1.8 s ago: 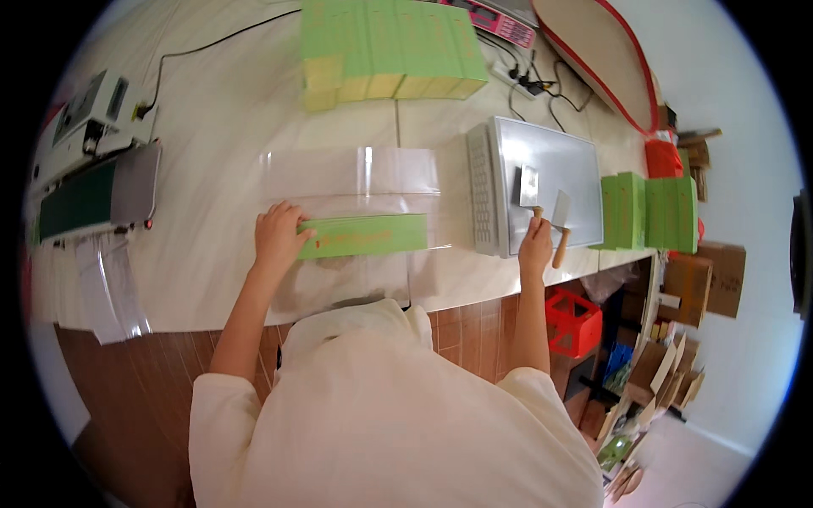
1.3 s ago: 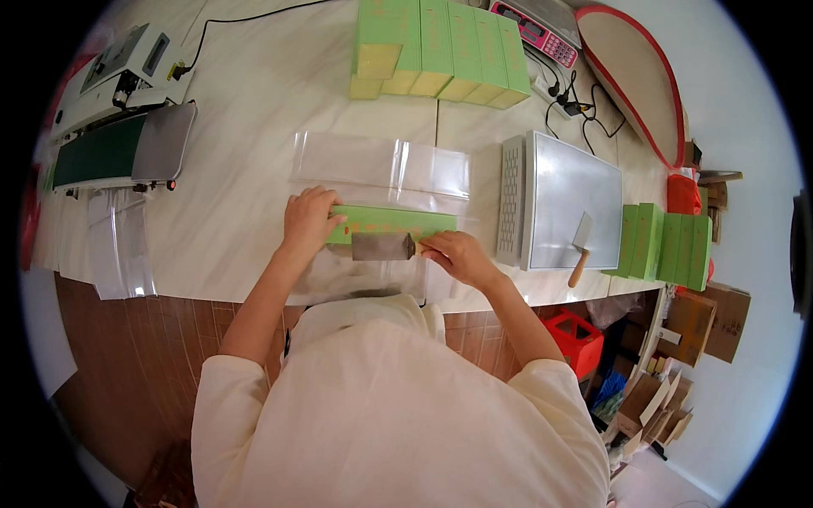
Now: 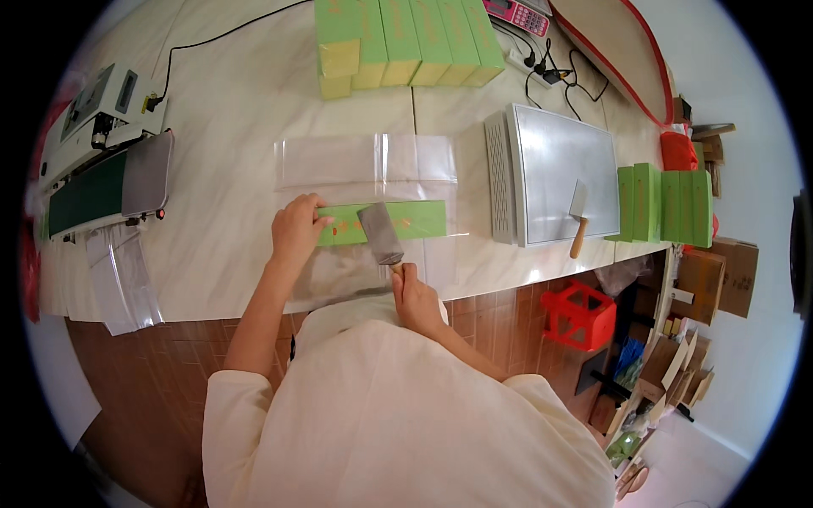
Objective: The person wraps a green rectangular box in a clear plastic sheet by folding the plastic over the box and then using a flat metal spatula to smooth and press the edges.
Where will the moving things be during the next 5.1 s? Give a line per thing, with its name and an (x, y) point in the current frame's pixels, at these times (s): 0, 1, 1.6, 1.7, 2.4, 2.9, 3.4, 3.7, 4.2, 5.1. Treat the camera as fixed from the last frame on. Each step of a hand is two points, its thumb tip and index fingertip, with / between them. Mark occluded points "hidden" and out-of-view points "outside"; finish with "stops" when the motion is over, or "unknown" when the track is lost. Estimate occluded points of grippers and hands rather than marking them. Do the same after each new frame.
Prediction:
metal spatula with wooden handle: (387, 251) (440, 241) (452, 242) (462, 243) (347, 251) (337, 224) (344, 203) (378, 190) (340, 237) (506, 151)
left hand: (329, 221)/(321, 210) (327, 221)/(319, 210) (330, 220)/(321, 209) (331, 218)/(323, 208) (293, 229)/(295, 229) (294, 212)/(302, 222) (294, 215)/(300, 224) (292, 213)/(299, 221) (285, 211)/(299, 220) (284, 210)/(299, 217)
right hand: (394, 276)/(402, 272) (435, 259)/(445, 265) (449, 258)/(458, 264) (461, 259)/(468, 264) (384, 254)/(379, 243) (372, 229)/(372, 222) (376, 215)/(379, 209) (402, 211)/(406, 205) (357, 259)/(364, 253) (504, 166)/(501, 171)

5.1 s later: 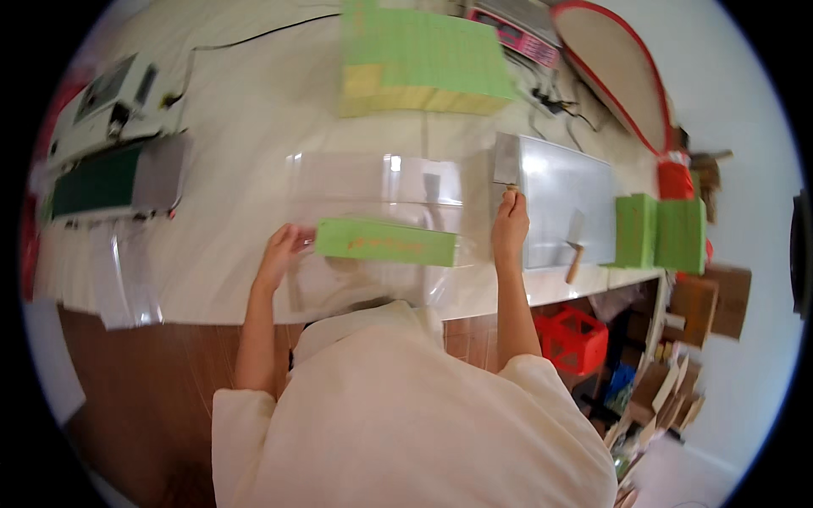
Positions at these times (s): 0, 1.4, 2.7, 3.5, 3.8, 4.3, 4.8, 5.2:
green box with yellow ends in clear plastic wrap: (386, 241) (334, 226) (357, 229) (357, 221) (363, 219) (361, 229) (364, 228) (359, 236)
metal spatula with wooden handle: (508, 178) (549, 211) stops
metal spatula with wooden handle: (575, 244) (575, 244) (461, 270) (421, 264) (415, 266) (449, 278) (425, 274) (428, 256)
left hand: (292, 225)/(306, 233) (258, 229)/(292, 200) (359, 235)/(351, 238) (354, 267)/(353, 260) (358, 241)/(352, 238) (362, 232)/(355, 228) (363, 221)/(358, 217) (359, 217)/(359, 212)
right hand: (506, 192)/(502, 196) (365, 260)/(393, 219) (483, 289)/(490, 277) (445, 278)/(448, 273) (437, 283)/(442, 273) (473, 294)/(474, 275) (454, 290)/(451, 271) (454, 274)/(453, 255)

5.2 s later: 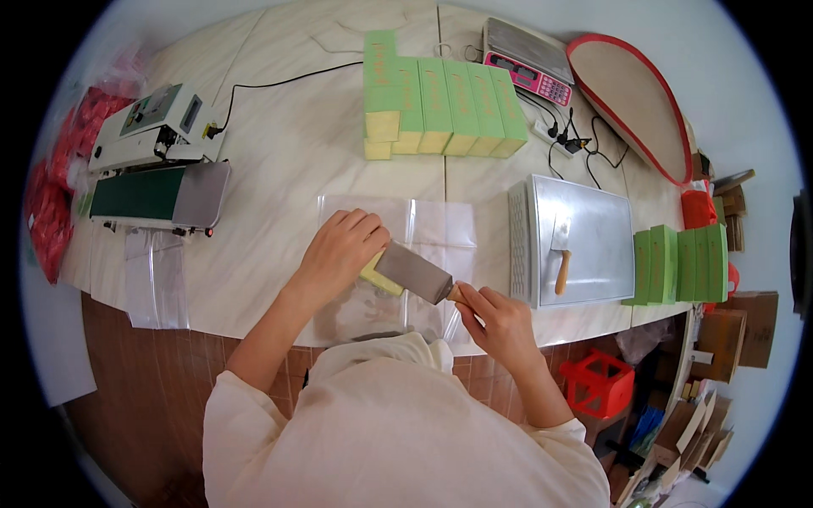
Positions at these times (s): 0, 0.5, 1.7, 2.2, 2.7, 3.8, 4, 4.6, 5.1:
green box with yellow ends in clear plastic wrap: (377, 264) (379, 260) (385, 248) (416, 274) (357, 279) (364, 270) stops
metal spatula with wooden handle: (563, 249) (563, 249) (563, 249) (563, 249) (563, 249) (471, 308) (451, 328) (427, 302) (430, 291)
metal spatula with wooden handle: (437, 286) (430, 283) (584, 272) stops
left hand: (378, 247)/(378, 243) (383, 255)/(382, 251) (331, 211)/(365, 205) (381, 262)/(403, 241) (326, 290)/(306, 261) (374, 289)/(369, 286) (366, 287)/(361, 286) (354, 272)/(358, 270) (354, 272)/(358, 271)
right hand: (463, 305)/(461, 286) (454, 302)/(454, 284) (446, 295)/(462, 270) (447, 258)/(424, 255) (388, 232)/(380, 230) (491, 327)/(496, 315) (474, 343)/(480, 330) (449, 320)/(453, 308) (448, 306)/(456, 299)

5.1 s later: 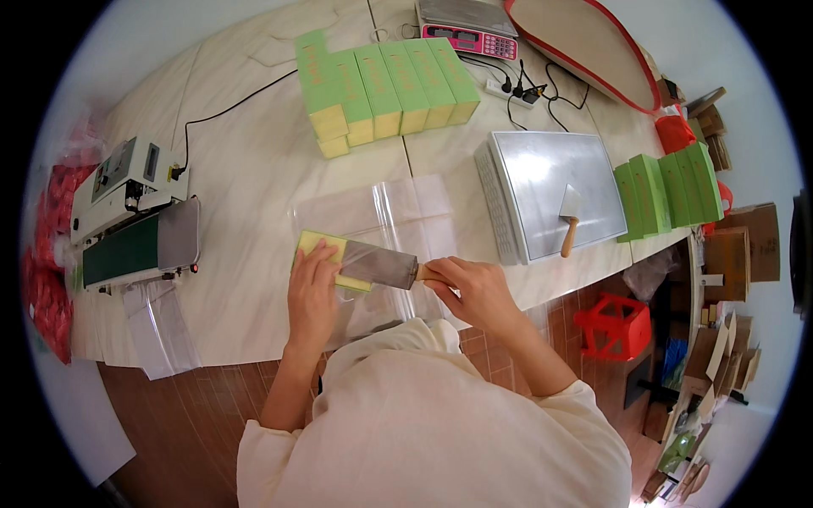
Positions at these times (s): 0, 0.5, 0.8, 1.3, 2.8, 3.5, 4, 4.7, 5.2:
metal spatula with wooden handle: (404, 271) (433, 275) (384, 262) (359, 279) (351, 282) (365, 282) (378, 305) (385, 280) (409, 290)
left hand: (331, 271)/(335, 269) (338, 270)/(339, 267) (310, 273)/(312, 257) (317, 293)/(310, 244) (345, 283)/(344, 273) (345, 263)/(335, 261) (347, 255)/(338, 249) (277, 250)/(314, 220) (276, 245)/(318, 220)
right hand: (429, 281)/(435, 273) (470, 280)/(471, 267) (427, 273)/(429, 259) (408, 285)/(409, 271) (400, 284)/(400, 271) (417, 287)/(418, 271) (430, 306)/(430, 291) (434, 286)/(432, 275) (454, 297)/(456, 285)

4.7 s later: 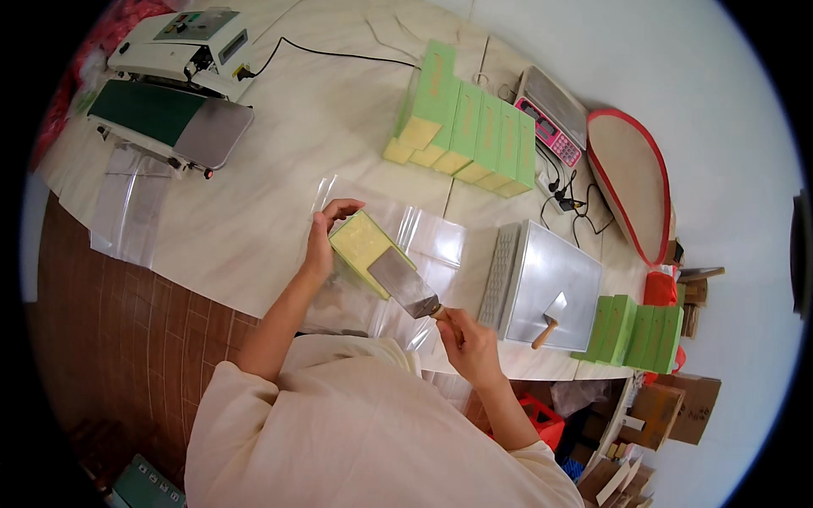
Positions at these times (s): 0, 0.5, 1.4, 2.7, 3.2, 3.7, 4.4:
green box with yellow ends in clear plastic wrap: (371, 255) (374, 253) (379, 257) (372, 251) (364, 255) (324, 256) (366, 250)
metal spatula with wooden handle: (420, 300) (434, 317) (401, 278) (534, 288) stops
left hand: (317, 212)/(357, 206) (317, 208)/(360, 207) (322, 203)/(364, 206) (315, 200)/(354, 201) (311, 223)/(337, 223) (325, 268)/(344, 262) (348, 261)/(337, 225)
right hand: (440, 323)/(444, 313) (451, 340)/(457, 331) (417, 302)/(428, 299) (535, 296)/(531, 302) (418, 264)/(443, 236) (339, 307)/(348, 255) (369, 286)/(400, 252)

